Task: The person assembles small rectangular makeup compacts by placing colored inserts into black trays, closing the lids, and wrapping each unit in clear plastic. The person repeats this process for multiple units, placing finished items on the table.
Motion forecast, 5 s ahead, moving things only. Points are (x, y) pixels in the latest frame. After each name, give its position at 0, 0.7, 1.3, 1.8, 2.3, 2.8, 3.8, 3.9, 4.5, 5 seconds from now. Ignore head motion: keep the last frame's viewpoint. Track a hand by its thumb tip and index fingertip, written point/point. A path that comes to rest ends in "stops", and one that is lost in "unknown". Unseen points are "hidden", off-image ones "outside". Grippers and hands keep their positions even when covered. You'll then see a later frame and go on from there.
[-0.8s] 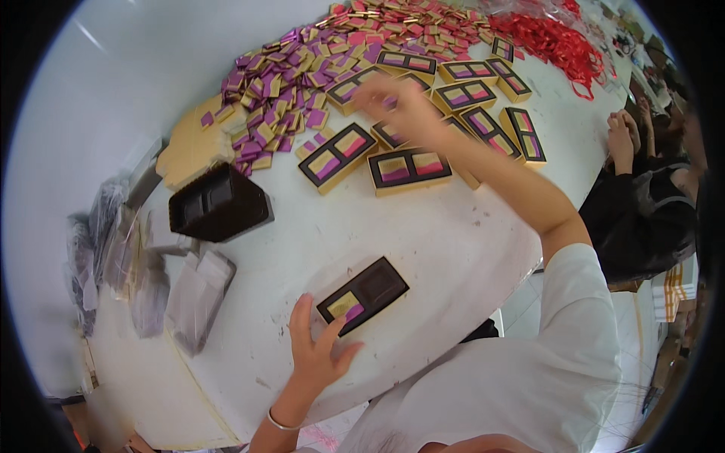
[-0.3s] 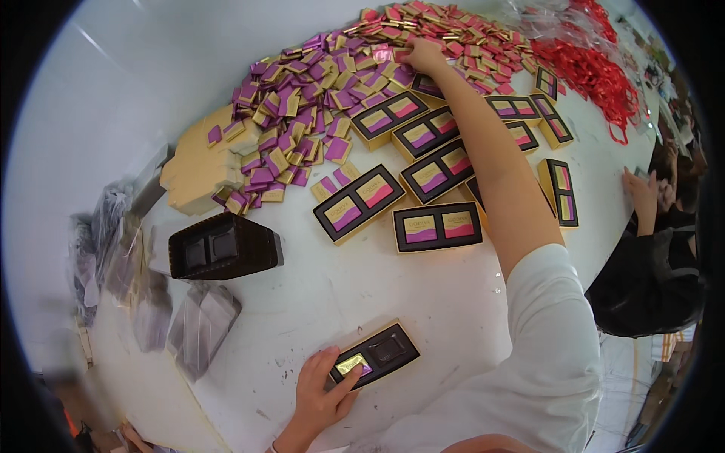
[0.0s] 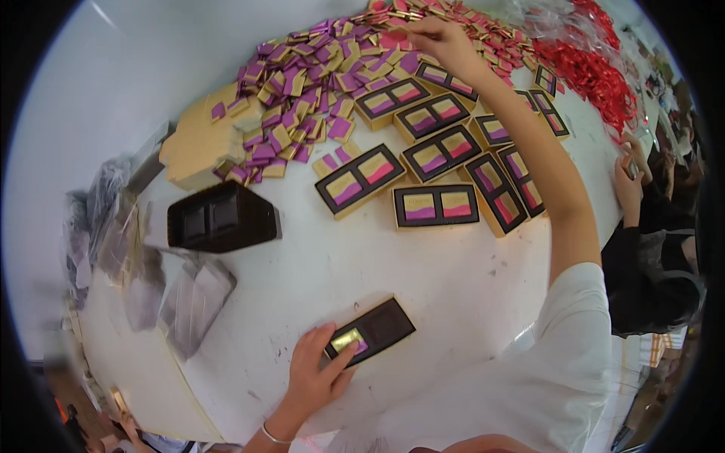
gold box with black tray and purple insert: (369, 333) (368, 335) (374, 324) (383, 309) (494, 246) (493, 249) stops
pink and gold square insert: (397, 37) (401, 370) (392, 339) hidden hidden hidden hidden hidden (511, 260) (511, 260)
open gold cardboard box: hidden (189, 401) (189, 401) (189, 401) (190, 400) (328, 352) (405, 352) (403, 352) (405, 351) (399, 356)
black two-slot plastic tray: hidden hidden hidden hidden hidden (210, 183) (169, 167) (161, 158) (411, 342) (401, 347)
left hand: (353, 363)/(357, 343) (361, 357)/(350, 327) (363, 343)/(346, 313) (379, 349)/(365, 324) (215, 405)/(182, 402) (320, 367)/(295, 338) (385, 364)/(387, 330) (383, 362)/(384, 328) (381, 361)/(376, 326) (383, 366)/(381, 331)
right hand: (413, 42)/(405, 35) (432, 331)/(403, 341) (418, 321)/(393, 315) (400, 308)/(399, 298) (498, 247)/(497, 225) (240, 194)/(247, 185) (192, 168)/(197, 154) (192, 160)/(203, 144) (422, 320)/(420, 292) (441, 361)/(418, 346)

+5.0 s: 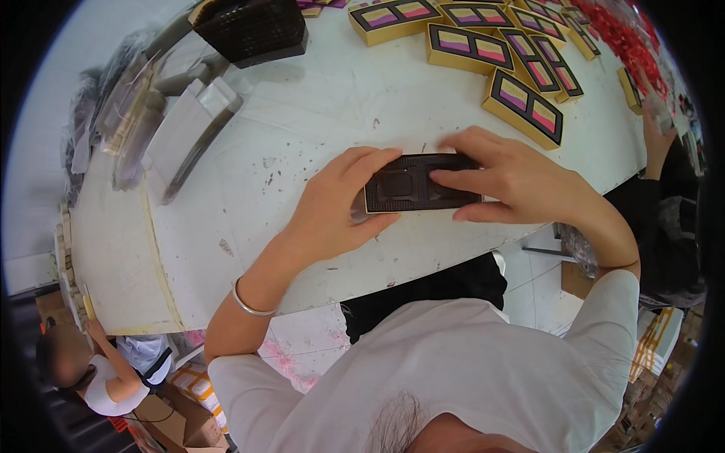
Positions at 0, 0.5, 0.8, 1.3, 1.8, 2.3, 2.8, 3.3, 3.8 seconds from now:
open gold cardboard box: (421, 186) (417, 190) (417, 189) (409, 164) (405, 160) (393, 164) (411, 171) (409, 172) (406, 159)
black two-slot plastic tray: (423, 182) (416, 188) (417, 190) (410, 165) (409, 161) (393, 165) (407, 177) (405, 179) (406, 161)
purple and gold square insert: hidden hidden hidden hidden outside (375, 174) (381, 185) (379, 188) (392, 174)
left hand: (395, 218)/(401, 155) (385, 222)/(394, 162) (384, 223)/(392, 157) (389, 209)/(378, 144) (390, 205)/(366, 133) (388, 203)/(368, 139) (384, 215)/(373, 164) (382, 217)/(372, 166) (393, 208)/(377, 155)
right hand: (470, 212)/(445, 178) (490, 188)/(473, 176) (479, 237)/(461, 191) outside (334, 8)/outside (401, 183)/(393, 174) outside outside (463, 152)/(472, 148)

